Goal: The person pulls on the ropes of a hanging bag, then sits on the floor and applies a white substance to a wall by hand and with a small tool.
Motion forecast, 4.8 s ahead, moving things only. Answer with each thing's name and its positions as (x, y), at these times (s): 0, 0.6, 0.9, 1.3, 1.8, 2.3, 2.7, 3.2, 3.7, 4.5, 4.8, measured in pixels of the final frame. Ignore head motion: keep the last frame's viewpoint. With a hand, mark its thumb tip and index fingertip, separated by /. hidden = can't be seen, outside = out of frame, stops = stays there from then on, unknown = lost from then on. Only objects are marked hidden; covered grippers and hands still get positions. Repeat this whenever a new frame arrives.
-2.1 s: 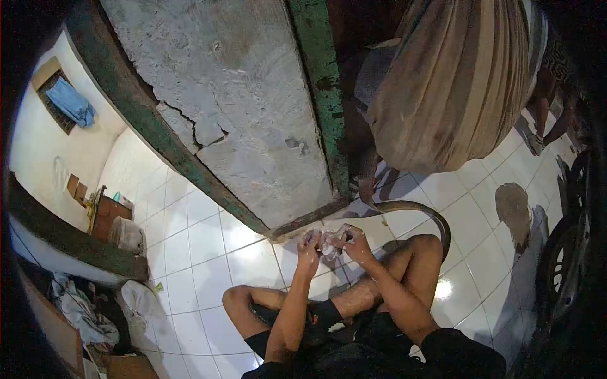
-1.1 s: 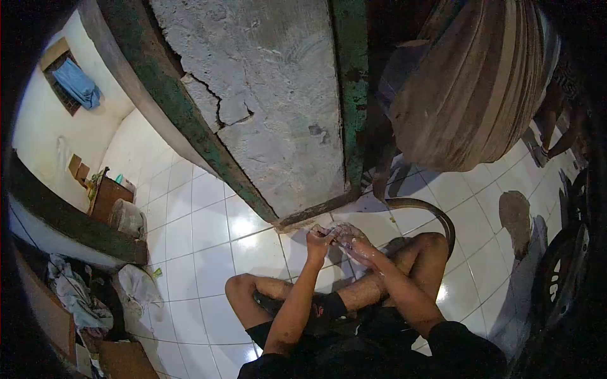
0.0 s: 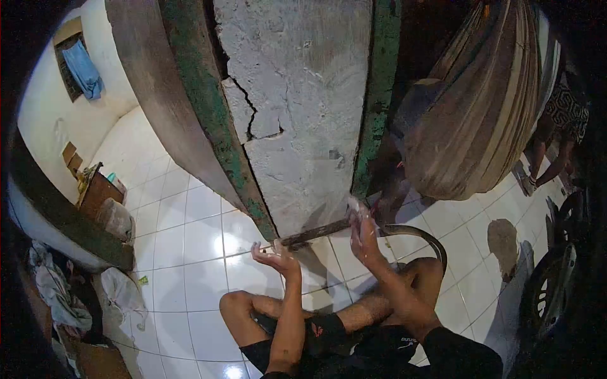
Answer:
small flat putty-covered scraper: (355, 218) (344, 172) (337, 179) (339, 178) (339, 175) (340, 175) (337, 180) (350, 205) (338, 254) stops
left hand: (277, 241)/(259, 243) (283, 234)/(261, 233) (287, 232)/(261, 233) (289, 232)/(262, 233) (291, 233)/(261, 234) (291, 231)/(262, 232) (291, 234)/(261, 234) (290, 235)/(262, 234) (323, 250)/(321, 245) (337, 254)/(334, 251) (337, 254)/(338, 252)
right hand: (351, 222)/(353, 205) (341, 182)/(343, 171) (336, 188)/(338, 178) (333, 182)/(337, 176) (328, 182)/(337, 170) (330, 183)/(332, 169) (330, 188)/(332, 175) (344, 204)/(348, 198) (352, 251)/(350, 245) (341, 253)/(350, 244) (346, 247)/(348, 244)

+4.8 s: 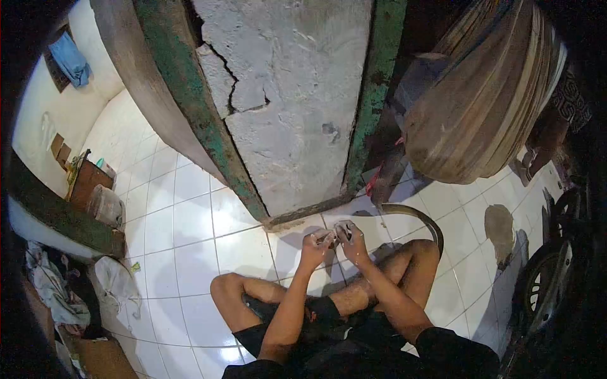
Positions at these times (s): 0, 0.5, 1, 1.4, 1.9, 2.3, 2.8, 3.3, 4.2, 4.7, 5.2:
small flat putty-covered scraper: (335, 235) (350, 154) (346, 142) (346, 134) (345, 144) (346, 141) (346, 145) (340, 132) (346, 142) (345, 143) (344, 138)
left hand: (331, 235)/(332, 233) (288, 223)/(291, 229) (265, 214)/(248, 218) (269, 213)/(253, 212) (267, 215)/(253, 213) (268, 213)/(253, 211) (268, 215)/(256, 211) stops
right hand: (340, 228)/(343, 225) (347, 157)/(349, 148) (335, 139)/(346, 145) (337, 141)/(346, 132) (340, 151)/(346, 145) (346, 146)/(348, 142) (343, 149)/(348, 144) (339, 142)/(345, 126) (343, 148)/(347, 141) (333, 137)/(345, 144) (351, 143)/(352, 118)

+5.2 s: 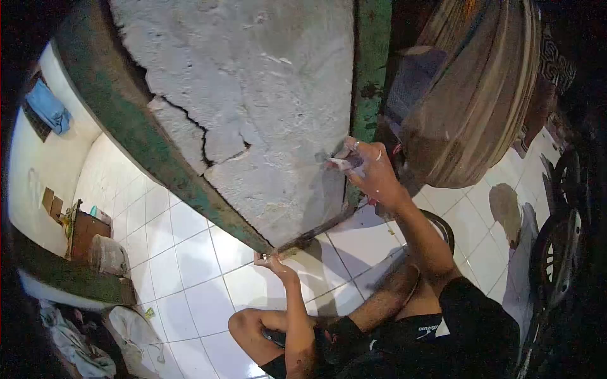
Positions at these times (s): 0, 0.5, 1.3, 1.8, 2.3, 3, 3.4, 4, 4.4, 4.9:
right hand: (348, 167)/(346, 140) (343, 171)/(343, 166) (338, 172)/(347, 171) (339, 170)/(346, 167) (335, 165)/(346, 168) (337, 170)/(342, 162) (345, 171)/(343, 160) (335, 161)/(345, 165) (344, 172)/(344, 169) (338, 175)/(345, 166)

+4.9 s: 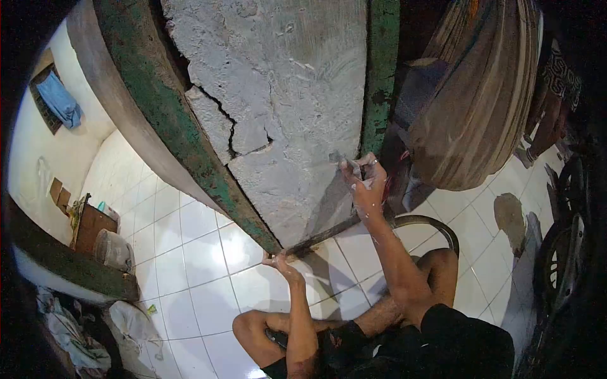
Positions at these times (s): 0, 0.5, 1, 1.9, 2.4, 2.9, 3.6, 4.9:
right hand: (349, 176)/(356, 168) (348, 160)/(356, 165) (352, 173)/(353, 159) (356, 173)/(354, 163) (352, 166)/(356, 162) (349, 175)/(353, 165) (348, 171)/(351, 166) (347, 170)/(356, 171)

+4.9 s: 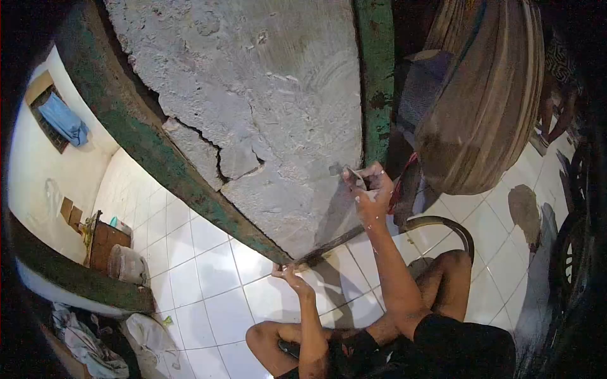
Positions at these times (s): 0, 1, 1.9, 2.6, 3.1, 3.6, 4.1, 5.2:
small flat putty-covered scraper: (357, 178) (353, 180) (387, 236) (383, 238) (373, 243) (371, 261) (368, 269) (352, 276)
left hand: (288, 267)/(278, 261) (287, 267)/(276, 261) (355, 215)/(342, 186) (364, 203)/(346, 166) (346, 218)/(343, 187) (358, 288)/(355, 287) (370, 274)/(366, 274) (340, 272)/(347, 275)
right hand: (351, 180)/(360, 180) (348, 186)/(355, 178) (382, 244)/(386, 234) (378, 247)/(379, 233) (372, 249)/(373, 241) (369, 271)/(371, 259) (373, 275)/(370, 263) (351, 284)/(351, 270)

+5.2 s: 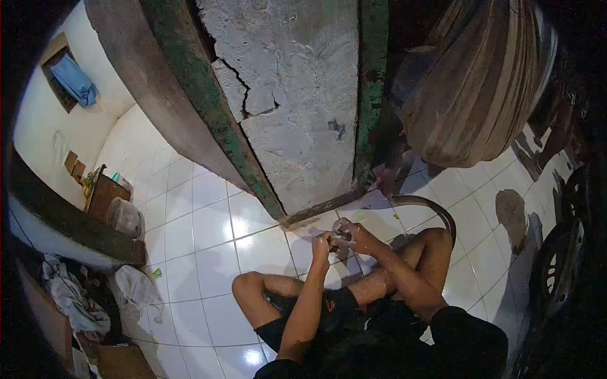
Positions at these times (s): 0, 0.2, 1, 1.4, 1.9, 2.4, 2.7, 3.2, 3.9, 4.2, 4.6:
small flat putty-covered scraper: (339, 235) (342, 229) (344, 143) (339, 130) (340, 126) (340, 130) (339, 133) (339, 148) (338, 144) (338, 146) (340, 137)
left hand: (328, 230)/(334, 234) (317, 226)/(324, 236) (313, 219)/(317, 226) (316, 219)/(317, 221) (316, 222)/(311, 224) (319, 222)/(315, 222) (319, 225)/(318, 226) (318, 225)/(320, 227) (324, 225)/(324, 221) (321, 220)/(323, 223) (324, 224)/(326, 228)
right hand: (336, 242)/(338, 230) (338, 234)/(340, 225) (343, 145)/(346, 139) (340, 128)/(342, 126) (341, 127)/(341, 119) (341, 136)/(342, 125) (341, 138)/(341, 133) (340, 151)/(340, 145) (337, 148)/(339, 140) (338, 144)/(341, 143) (341, 139)/(343, 138)

